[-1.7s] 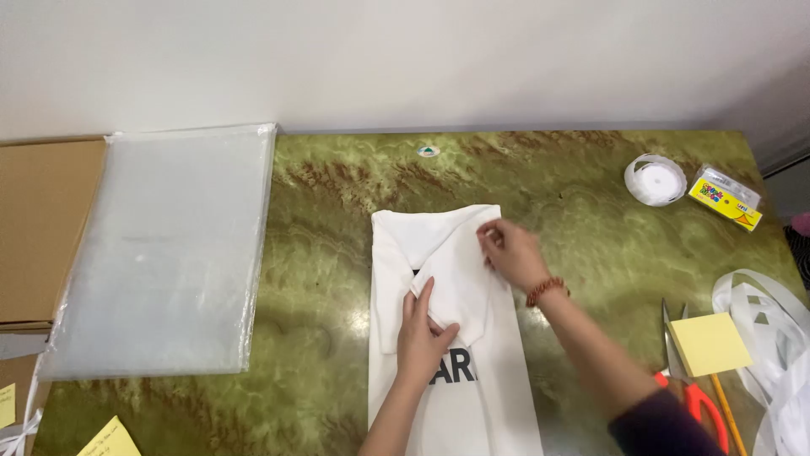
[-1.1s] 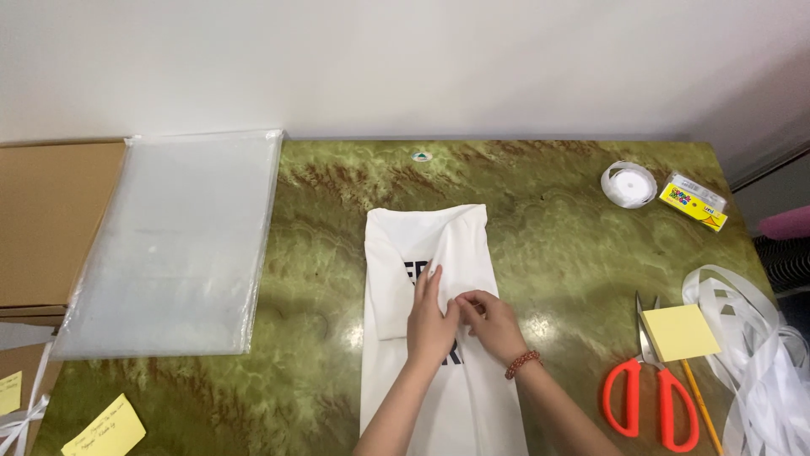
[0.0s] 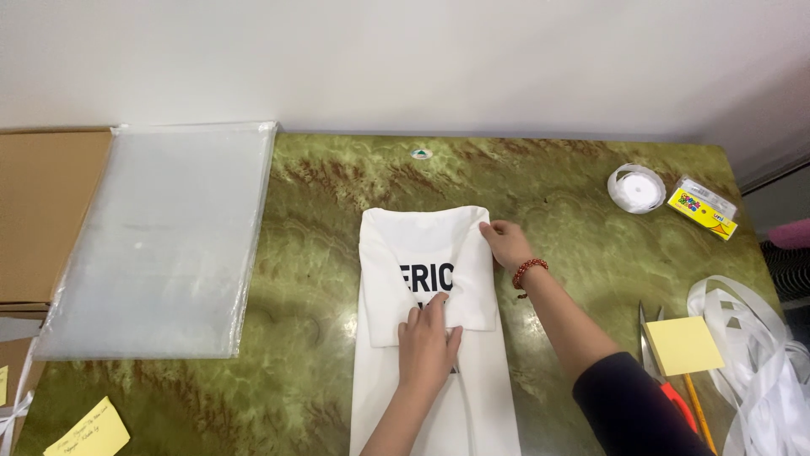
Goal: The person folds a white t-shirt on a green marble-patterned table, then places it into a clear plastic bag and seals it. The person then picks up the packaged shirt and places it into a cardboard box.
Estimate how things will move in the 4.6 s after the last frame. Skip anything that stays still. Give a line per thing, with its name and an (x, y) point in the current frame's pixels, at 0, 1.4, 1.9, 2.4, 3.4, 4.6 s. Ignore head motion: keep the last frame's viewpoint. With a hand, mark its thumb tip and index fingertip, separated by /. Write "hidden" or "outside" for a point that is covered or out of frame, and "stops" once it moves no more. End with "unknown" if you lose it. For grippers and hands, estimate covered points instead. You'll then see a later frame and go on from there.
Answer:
white t-shirt with black lettering: (432, 339) (439, 392) (439, 392) (439, 392) (439, 392) (438, 382)
left hand: (457, 329)/(446, 298) outside/(331, 436) outside/(358, 441) outside/(387, 455) outside/(391, 453) (376, 434)/(369, 425)
right hand: (482, 222)/(478, 238) (537, 442)/(534, 405) outside/(518, 428) outside/(504, 434) outside/(506, 425) (504, 446)/(506, 434)

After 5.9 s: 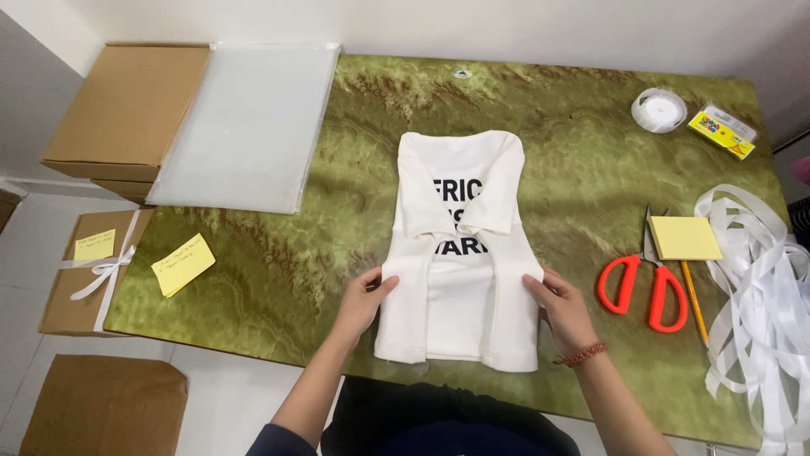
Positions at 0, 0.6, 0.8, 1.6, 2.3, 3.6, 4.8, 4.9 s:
white t-shirt with black lettering: (459, 251) (475, 270) (480, 276) (476, 251) (478, 246) (481, 244) (478, 230) (476, 233)
left hand: (402, 280)/(397, 272) (409, 296)/(406, 301) (415, 244)/(420, 238) (437, 249)/(399, 206) (476, 281)/(458, 238) (452, 244)/(443, 212) (445, 249)/(437, 222) (445, 288)/(429, 240)
right hand: (521, 276)/(522, 272) (568, 279)/(565, 284) (563, 263)/(561, 252) (532, 233)/(538, 212) (500, 242)/(508, 220) (463, 249)/(455, 213) (518, 252)/(511, 228) (511, 287)/(510, 248)

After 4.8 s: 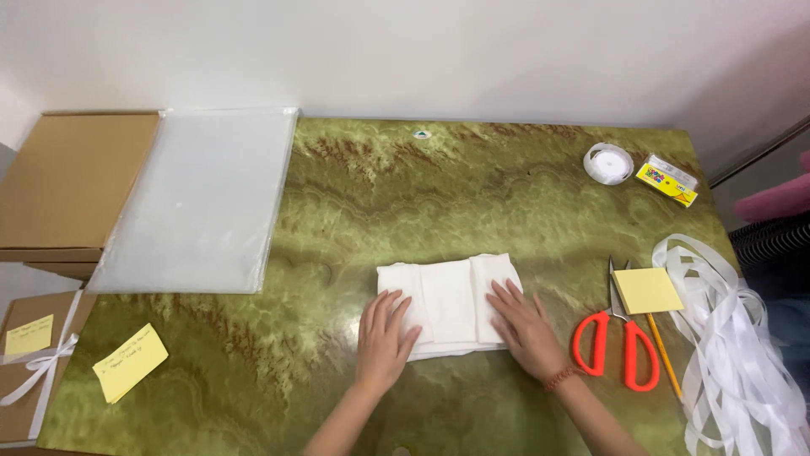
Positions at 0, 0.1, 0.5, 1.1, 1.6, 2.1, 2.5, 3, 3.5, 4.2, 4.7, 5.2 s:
white t-shirt with black lettering: (452, 305) (450, 307) (450, 303) (463, 345) (459, 374) (458, 374) (458, 370) (449, 372) (449, 363) (443, 342) (423, 246) (416, 185)
left hand: (419, 327)/(409, 298) (422, 369)/(402, 318) (399, 351)/(402, 319) (394, 330)/(393, 281) (393, 339)/(390, 311) (398, 335)/(388, 331) (396, 330)/(381, 322) (449, 370)/(436, 328) (419, 346)/(418, 313) (427, 347)/(419, 310) (406, 246)/(401, 217) (404, 185)/(394, 163)
right hand: (493, 323)/(484, 297) (489, 362)/(485, 319) (502, 349)/(496, 311) (530, 342)/(529, 310) (503, 322)/(514, 304) (500, 334)/(511, 315) (512, 318)/(521, 313) (461, 359)/(463, 323) (491, 327)/(490, 302) (466, 356)/(466, 318) (440, 250)/(442, 223) (430, 192)/(431, 168)

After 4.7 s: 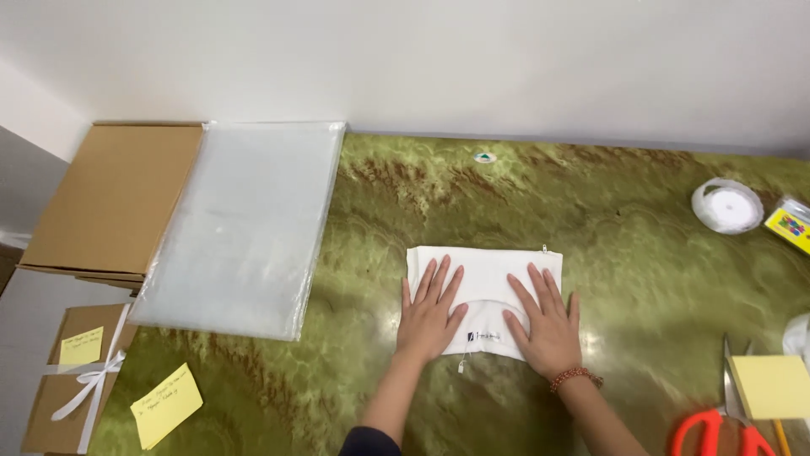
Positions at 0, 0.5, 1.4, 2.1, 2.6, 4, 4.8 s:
white t-shirt with black lettering: (485, 301) (478, 223) stops
clear plastic zip bag: hidden hidden hidden hidden (224, 230) (195, 314) (280, 277)
left hand: (466, 305)/(461, 268) (466, 229)/(454, 198) (408, 451)/(383, 414) (290, 385)/(282, 360) (293, 325)/(288, 318) (144, 424)/(150, 422) (211, 330)/(206, 318)
right hand: (507, 312)/(510, 278) (496, 234)/(497, 203) (500, 397)/(512, 358) (380, 433)/(390, 377) (331, 407)/(348, 357) (298, 304)/(298, 311) (391, 351)/(395, 353)

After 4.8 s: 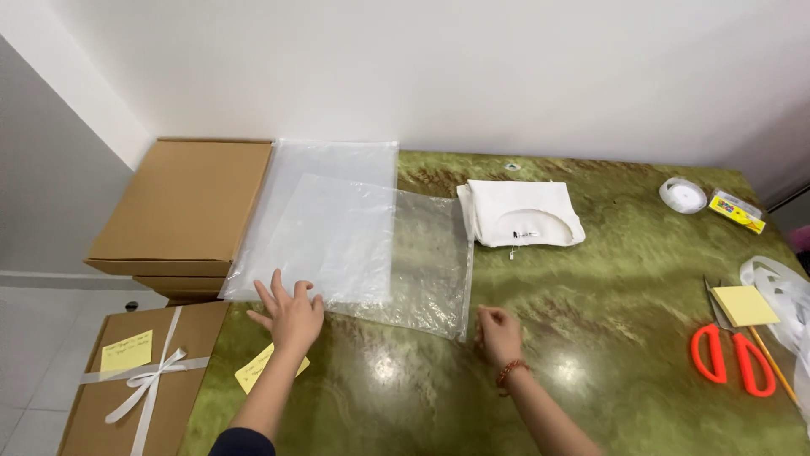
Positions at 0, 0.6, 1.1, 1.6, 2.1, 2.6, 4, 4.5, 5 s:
white t-shirt with black lettering: (520, 213) (520, 213) (520, 213) (520, 213) (520, 213) (520, 213) (520, 213) (520, 214) (567, 245)
clear plastic zip bag: (377, 253) (345, 257) (346, 260) (341, 255) (337, 254) (391, 247) (420, 272) (428, 279) (432, 274)
left hand: (318, 301)/(310, 292) (400, 337)/(393, 324) (404, 350)/(393, 341) (374, 342)/(375, 347) (336, 339)/(336, 308) (341, 344)/(376, 295) (397, 373)/(436, 308) (410, 388)/(441, 322) (428, 397)/(443, 330)
right hand: (477, 308)/(476, 313) (380, 368)/(385, 369) (435, 334)/(428, 327) (414, 339)/(411, 311) (408, 316)/(400, 276) (436, 311)/(453, 282) (503, 305)/(499, 311) (512, 223)/(508, 201) (563, 260)/(555, 248)

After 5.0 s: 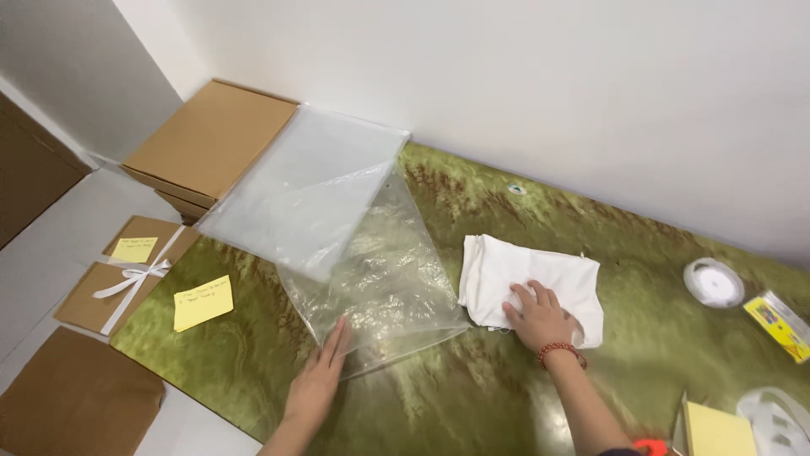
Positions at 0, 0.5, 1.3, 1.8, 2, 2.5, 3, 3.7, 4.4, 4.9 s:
white t-shirt with black lettering: (532, 290) (568, 437) outside (490, 454) outside outside outside (463, 439) (475, 382) (499, 393)
clear plastic zip bag: (363, 270) (401, 270) (424, 303) (437, 298) (438, 300) (429, 304) (434, 306) (430, 305) (434, 305) (452, 304)
left hand: (310, 381)/(347, 325) (344, 372)/(384, 330) (377, 430)/(424, 382) (405, 440)/(442, 402) (407, 435)/(437, 408) (472, 401)/(480, 366) (477, 420)/(489, 377) (469, 439)/(470, 395) outside/(459, 392) (487, 455)/(481, 396)
right hand: (507, 304)/(511, 288) (546, 450)/(547, 427) (505, 421)/(514, 393) (445, 391)/(461, 358) (457, 404)/(466, 376) (567, 432)/(576, 439) (541, 448)/(548, 410) (529, 435)/(525, 425) (541, 372)/(547, 371) (529, 422)/(519, 402)

